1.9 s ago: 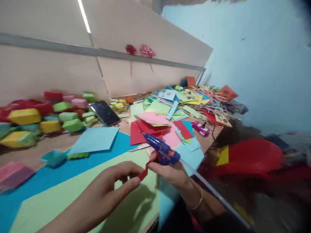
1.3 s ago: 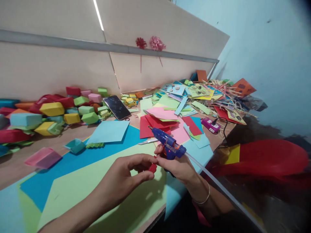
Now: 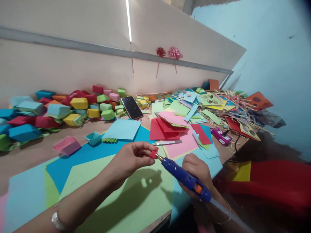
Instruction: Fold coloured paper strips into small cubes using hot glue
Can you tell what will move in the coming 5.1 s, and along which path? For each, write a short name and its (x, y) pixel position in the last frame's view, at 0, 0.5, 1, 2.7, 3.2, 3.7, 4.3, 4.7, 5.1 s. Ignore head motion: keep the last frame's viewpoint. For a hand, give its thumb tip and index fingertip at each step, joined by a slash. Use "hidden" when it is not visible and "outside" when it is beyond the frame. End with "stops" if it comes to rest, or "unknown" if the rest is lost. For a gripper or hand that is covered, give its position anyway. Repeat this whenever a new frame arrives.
blue hot glue gun: (187, 179) (185, 179) (187, 181) (185, 186) (217, 122) (202, 127) stops
folded red paper strip: (154, 154) (152, 154) (152, 153) (154, 159) hidden hidden outside (54, 116) (44, 113)
light blue paper box: (94, 138) (94, 138) (94, 138) (94, 138) (94, 138) (94, 138) (99, 125) (81, 98) (69, 111)
left hand: (158, 161)/(156, 152) (155, 154)/(153, 157) (156, 159)/(153, 153) (159, 166)/(154, 158) unknown
right hand: (179, 170)/(185, 181) (178, 175)/(187, 183) (181, 171)/(189, 182) (182, 170)/(190, 185) (216, 127)/(217, 124) (185, 120)/(182, 119) (96, 128)/(99, 129) (81, 111)/(80, 119) (73, 122)/(77, 134)

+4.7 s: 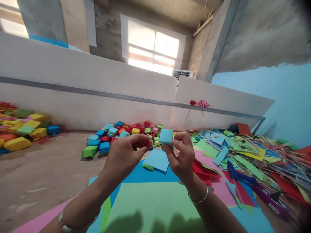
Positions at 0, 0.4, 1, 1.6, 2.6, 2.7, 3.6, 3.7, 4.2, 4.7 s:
light blue paper box: (166, 137) (157, 142) (156, 144) (157, 145) (161, 143) (161, 142) (162, 144) stops
left hand: (151, 146)/(150, 142) (148, 142)/(152, 140) (145, 144)/(152, 143) (143, 144)/(152, 135) (153, 146)/(154, 139) (154, 146)/(155, 139) (158, 151)/(160, 141) (157, 151)/(160, 141) (158, 151)/(160, 142) (161, 153)/(161, 145)
right hand: (166, 144)/(163, 148) (158, 149)/(158, 156) (155, 151)/(152, 152) (155, 150)/(153, 152) (161, 145)/(159, 148) (160, 146)/(159, 148) (163, 146)/(162, 151) (164, 146)/(162, 152) (164, 146)/(163, 154) (164, 147)/(165, 156)

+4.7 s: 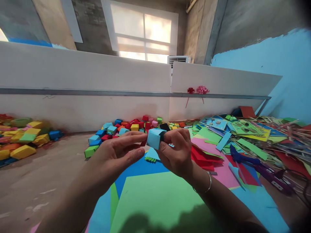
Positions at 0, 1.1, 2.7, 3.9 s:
left hand: (152, 148)/(154, 138) (149, 141)/(146, 139) (138, 135)/(142, 135) (147, 134)/(148, 135)
right hand: (158, 140)/(159, 149) (156, 147)/(153, 153) (157, 142)/(152, 146) (154, 143)/(151, 146)

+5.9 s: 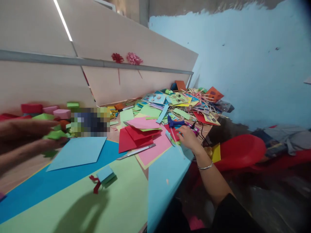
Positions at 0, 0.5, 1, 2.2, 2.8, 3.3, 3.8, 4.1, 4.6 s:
blue hot glue gun: (174, 123) (171, 124) (170, 119) (142, 155) (143, 156) (149, 152) (173, 123) stops
green accordion-folded paper strip: hidden (65, 133) (94, 143) (108, 151) (110, 152) (105, 150) (98, 144) (104, 140) (99, 140)
right hand: (178, 133)/(175, 131) (177, 123)/(174, 122) (173, 128)/(163, 130) (150, 168)/(150, 173) (150, 170)/(151, 174) (154, 164)/(153, 160) (180, 125)/(176, 121) (146, 130)/(143, 130) (98, 150)/(98, 141)

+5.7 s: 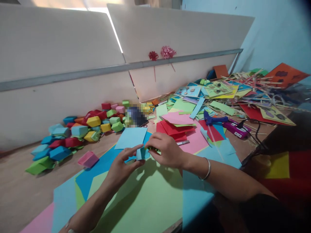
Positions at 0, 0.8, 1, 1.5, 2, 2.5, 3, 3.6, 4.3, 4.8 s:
folded red paper strip: hidden hidden hidden (138, 147) (139, 146) (138, 145) (138, 146) (138, 161) hidden hidden
green accordion-folded paper strip: (148, 149) hidden hidden hidden hidden hidden hidden hidden (147, 157) (149, 157)
left hand: (143, 158)/(143, 146) (146, 162)/(143, 148) (146, 162)/(142, 147) (142, 160)/(139, 146) (142, 157)/(132, 152) (138, 157)/(132, 151) (136, 159)/(133, 153) (146, 160)/(143, 148) (147, 160)/(149, 149) (146, 159)/(147, 157)
right hand: (150, 148)/(145, 150) (144, 156)/(145, 159) (145, 156)/(148, 161) (143, 158)/(145, 156) (143, 153)/(143, 154) (143, 161)/(145, 154) (141, 161)/(145, 156) (145, 159)/(144, 158) (152, 144)/(149, 146) (216, 117)/(211, 114)

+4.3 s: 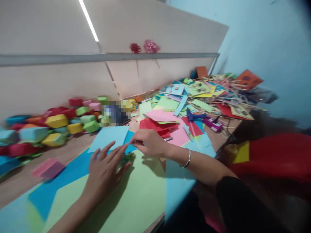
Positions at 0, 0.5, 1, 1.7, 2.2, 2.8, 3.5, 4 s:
blue hot glue gun: (194, 116) (194, 116) (177, 130) (139, 162) (142, 161) (145, 161) (148, 160) (192, 105)
left hand: (130, 160)/(132, 149) (129, 159)/(130, 157) (123, 155)/(127, 154) (127, 158)/(132, 159) (128, 159)/(132, 160) (128, 159)/(133, 160) (128, 159)/(133, 160) (123, 158)/(127, 157)
right hand: (134, 143)/(131, 146) (197, 114)/(193, 111) unknown

